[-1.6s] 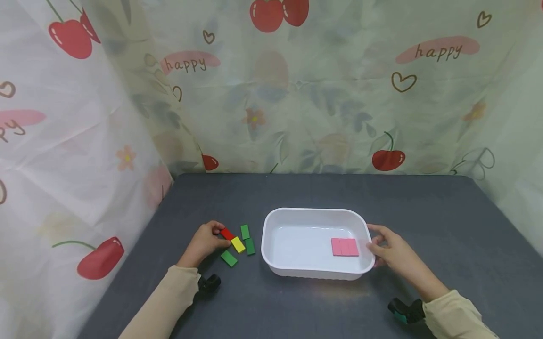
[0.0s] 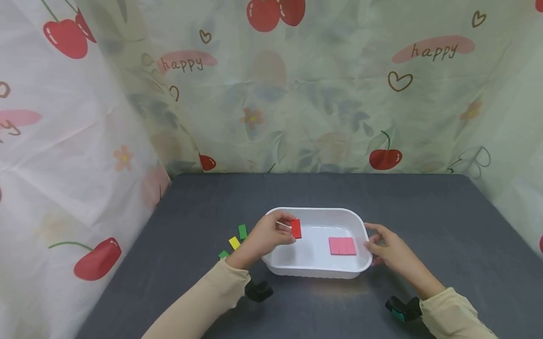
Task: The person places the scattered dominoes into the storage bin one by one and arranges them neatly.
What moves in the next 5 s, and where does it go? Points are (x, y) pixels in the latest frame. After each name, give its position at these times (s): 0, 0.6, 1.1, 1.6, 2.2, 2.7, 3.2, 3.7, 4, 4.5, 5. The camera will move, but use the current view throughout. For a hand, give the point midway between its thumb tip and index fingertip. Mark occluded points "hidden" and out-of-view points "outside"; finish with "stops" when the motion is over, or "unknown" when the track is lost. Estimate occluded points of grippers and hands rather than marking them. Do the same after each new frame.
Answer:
red domino: (296, 229) (308, 244) (305, 245) (305, 246) (305, 245) (305, 245) (306, 245) (315, 246) (321, 246) (326, 246) (326, 245)
left hand: (295, 228) (305, 243) (302, 245) (301, 244) (302, 243) (302, 243) (301, 246) (310, 246) (315, 246) (318, 245) (319, 244)

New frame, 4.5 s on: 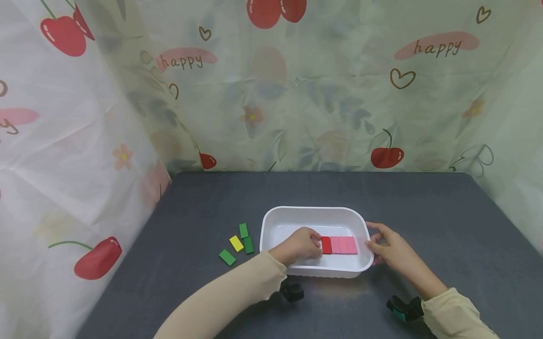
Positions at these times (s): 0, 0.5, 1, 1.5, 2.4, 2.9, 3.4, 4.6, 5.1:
yellow domino: (237, 244) (237, 244) (237, 244) (237, 244) (236, 243) (236, 243) (236, 226) (302, 233) (305, 243)
left hand: (319, 244) (320, 243) (304, 215) (239, 214) (238, 242) (238, 243) (238, 226) (300, 233) (303, 241)

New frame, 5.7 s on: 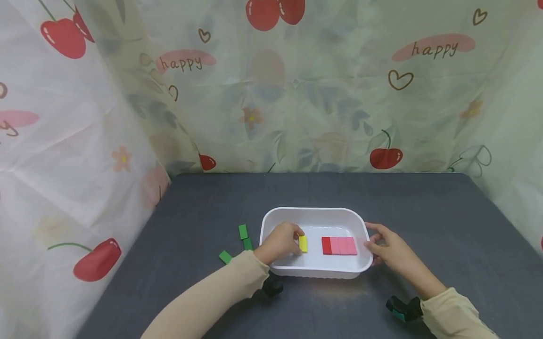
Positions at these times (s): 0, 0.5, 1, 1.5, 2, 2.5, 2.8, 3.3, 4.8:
yellow domino: (303, 244) (303, 244) (303, 244) (307, 244) (315, 245) stops
left hand: (301, 243) (300, 241) (297, 243) (302, 244) (309, 244) (312, 244) (313, 243) (292, 209) (243, 230)

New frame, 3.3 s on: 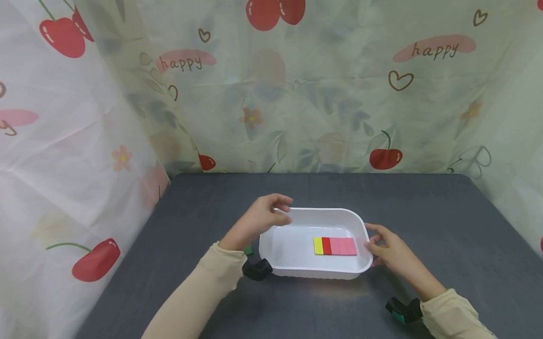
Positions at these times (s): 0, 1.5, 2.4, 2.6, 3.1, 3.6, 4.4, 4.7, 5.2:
green domino: hidden (243, 231) (242, 230) (241, 223) (262, 212) (297, 233) (303, 247) stops
left hand: (292, 210) (243, 230) (243, 229) (241, 222) (262, 211) (295, 230) (300, 245) stops

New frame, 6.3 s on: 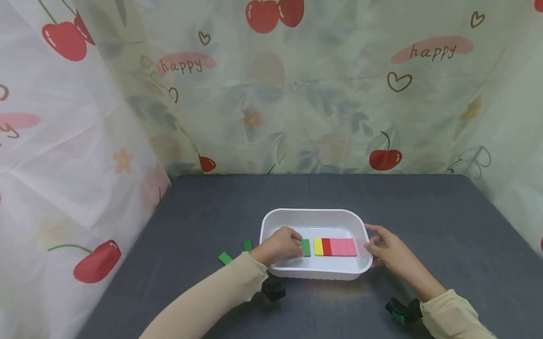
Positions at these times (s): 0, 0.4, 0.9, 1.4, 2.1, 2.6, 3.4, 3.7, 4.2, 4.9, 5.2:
green domino: (225, 258) (225, 258) (225, 258) (225, 258) (225, 258) (225, 258) (225, 258) (227, 260) (227, 260) (227, 258) (228, 239)
left hand: (302, 245) (305, 245) (306, 244) (306, 244) (304, 235) (252, 206) (224, 255) (226, 258) (229, 259) (227, 258) (229, 239)

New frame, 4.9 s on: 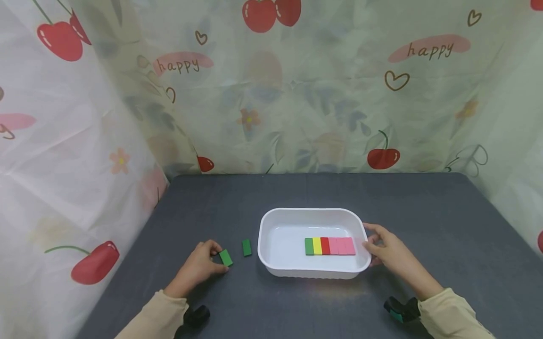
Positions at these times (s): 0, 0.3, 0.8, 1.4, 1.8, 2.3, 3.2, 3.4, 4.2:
green domino: (226, 258) (226, 239) (271, 221) (300, 238) (300, 242) stops
left hand: (226, 258) (228, 239) (270, 220) (297, 237) (298, 242) (297, 245) (296, 243) (294, 242) (295, 246)

